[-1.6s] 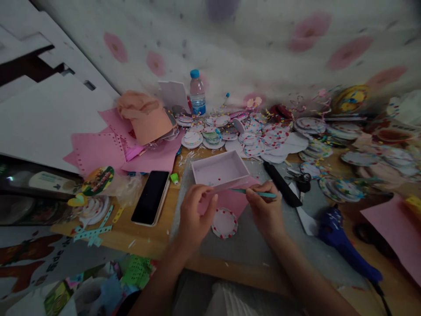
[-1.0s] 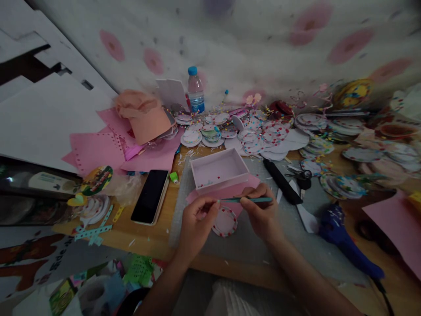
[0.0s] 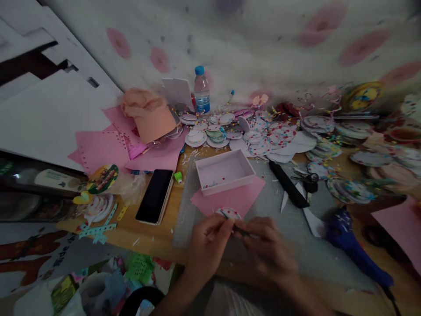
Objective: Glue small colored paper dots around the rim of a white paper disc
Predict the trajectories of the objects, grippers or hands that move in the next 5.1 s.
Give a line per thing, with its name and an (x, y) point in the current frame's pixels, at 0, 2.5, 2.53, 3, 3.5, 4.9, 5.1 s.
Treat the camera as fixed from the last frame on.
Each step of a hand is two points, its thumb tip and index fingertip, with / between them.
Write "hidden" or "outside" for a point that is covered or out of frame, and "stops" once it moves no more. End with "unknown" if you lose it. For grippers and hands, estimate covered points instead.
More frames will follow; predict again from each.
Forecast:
teal tweezers: (245, 233) (215, 224) (215, 224) (216, 224) (216, 224) (211, 239) (226, 251)
blue hot glue gun: (350, 244) (269, 218) (270, 219) (266, 219) (266, 219) (341, 239) (349, 245)
left hand: (230, 218)/(235, 231) (221, 223)/(218, 232) (221, 223)/(218, 232) (221, 224)/(219, 233) (222, 224)/(220, 233) (217, 223)/(217, 234) (229, 229)/(233, 240)
right hand: (244, 233)/(243, 240) (262, 224)/(266, 230) (262, 224)/(266, 230) (260, 225)/(263, 230) (260, 225)/(266, 231) (318, 247)/(330, 236) (252, 250)/(249, 250)

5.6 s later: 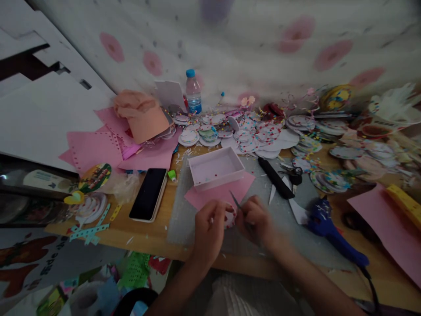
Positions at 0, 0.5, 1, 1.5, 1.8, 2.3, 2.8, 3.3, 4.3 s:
teal tweezers: (239, 209) (247, 200) (244, 203) (243, 205) (244, 205) (251, 194) (248, 202) (247, 204) (247, 206)
left hand: (221, 203)/(229, 213) (217, 209)/(217, 211) (216, 209)/(215, 214) (216, 209)/(216, 214) (216, 208)/(217, 213) stops
right hand: (241, 208)/(247, 222) (238, 195)/(248, 197) (235, 198)/(245, 200) (233, 201)/(243, 203) (234, 200)/(245, 203) (240, 193)/(236, 189) (234, 204)/(234, 205) (233, 206)/(232, 206) (233, 208)/(232, 207)

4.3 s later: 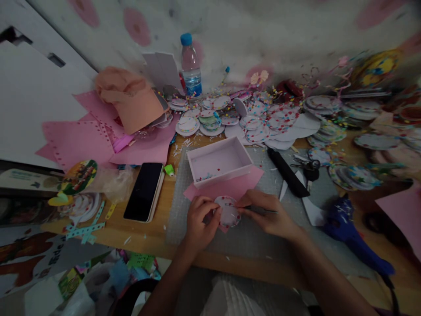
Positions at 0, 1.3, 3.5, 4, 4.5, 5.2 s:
teal tweezers: (255, 209) (254, 210) hidden hidden hidden (220, 179)
shallow white box of paper dots: (219, 161) (219, 161) (225, 172) stops
left hand: (219, 209)/(221, 210) (219, 208)/(222, 210) (204, 199)/(204, 195) (204, 200)/(205, 195) (202, 203)/(204, 199) (202, 204)/(205, 202)

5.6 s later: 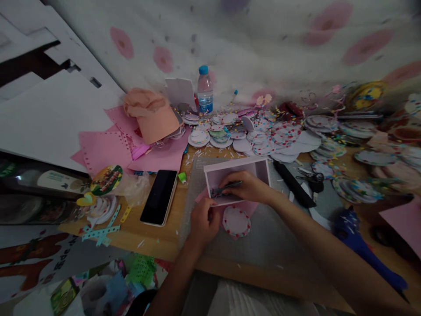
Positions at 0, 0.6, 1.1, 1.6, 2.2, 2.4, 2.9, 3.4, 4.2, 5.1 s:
teal tweezers: (230, 185) (236, 181) (261, 176) (264, 173) (277, 179) (292, 196) (307, 221) (289, 241) (292, 256) (308, 250)
shallow white box of paper dots: (237, 181) (237, 181) (232, 174) (232, 174) (233, 175) (233, 174) (235, 168) stops
left hand: (214, 210)/(218, 207) (214, 210)/(218, 206) (218, 200)/(217, 193) (235, 178)/(232, 172) (225, 179)/(226, 179) (227, 177)/(221, 181) (227, 186)/(226, 184) (243, 236)/(244, 233) (238, 238)/(244, 244) (230, 233)/(232, 232)
right hand: (223, 192)/(220, 191) (225, 188)/(224, 188) (249, 176)/(250, 176) (252, 172)/(254, 173) (266, 177)/(266, 178) (283, 193)/(282, 192) (291, 216)/(289, 214) (273, 238)/(273, 238) (270, 252)/(271, 252) (286, 241)/(286, 240)

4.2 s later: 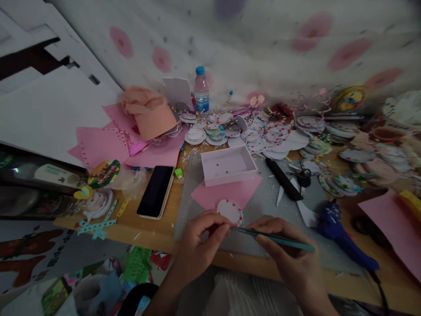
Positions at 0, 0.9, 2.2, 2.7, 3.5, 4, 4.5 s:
teal tweezers: (275, 238) (290, 233) (228, 227) (214, 223) stops
blue hot glue gun: (339, 234) (339, 234) (339, 234) (336, 228) (268, 206) (264, 205) (263, 205)
left hand: (228, 224)/(234, 229) (222, 223)/(224, 222) (231, 220)/(235, 234) (222, 205)/(214, 220) (228, 212)/(218, 223) stops
right hand: (256, 236)/(257, 236) (272, 227)/(271, 225) (226, 239)/(232, 267) (330, 234)/(338, 225) (258, 213)/(259, 206) stops

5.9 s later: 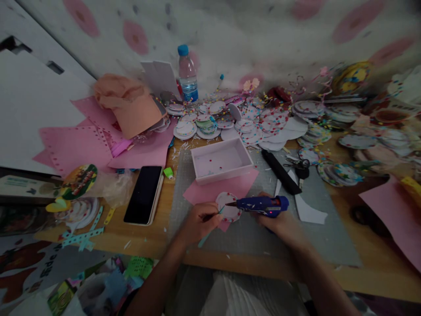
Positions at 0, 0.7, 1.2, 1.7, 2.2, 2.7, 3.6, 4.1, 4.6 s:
teal tweezers: (210, 226) (211, 227) (208, 228) (213, 234) (238, 212) (260, 194) (254, 201) (262, 198) (260, 191)
blue hot glue gun: hidden (259, 205) (344, 213) (330, 222) (336, 228) stops
left hand: (222, 215)/(212, 228) (223, 215)/(212, 228) (219, 214)/(213, 228) (218, 210)/(221, 228) (231, 206)/(231, 225) (220, 203)/(221, 205) stops

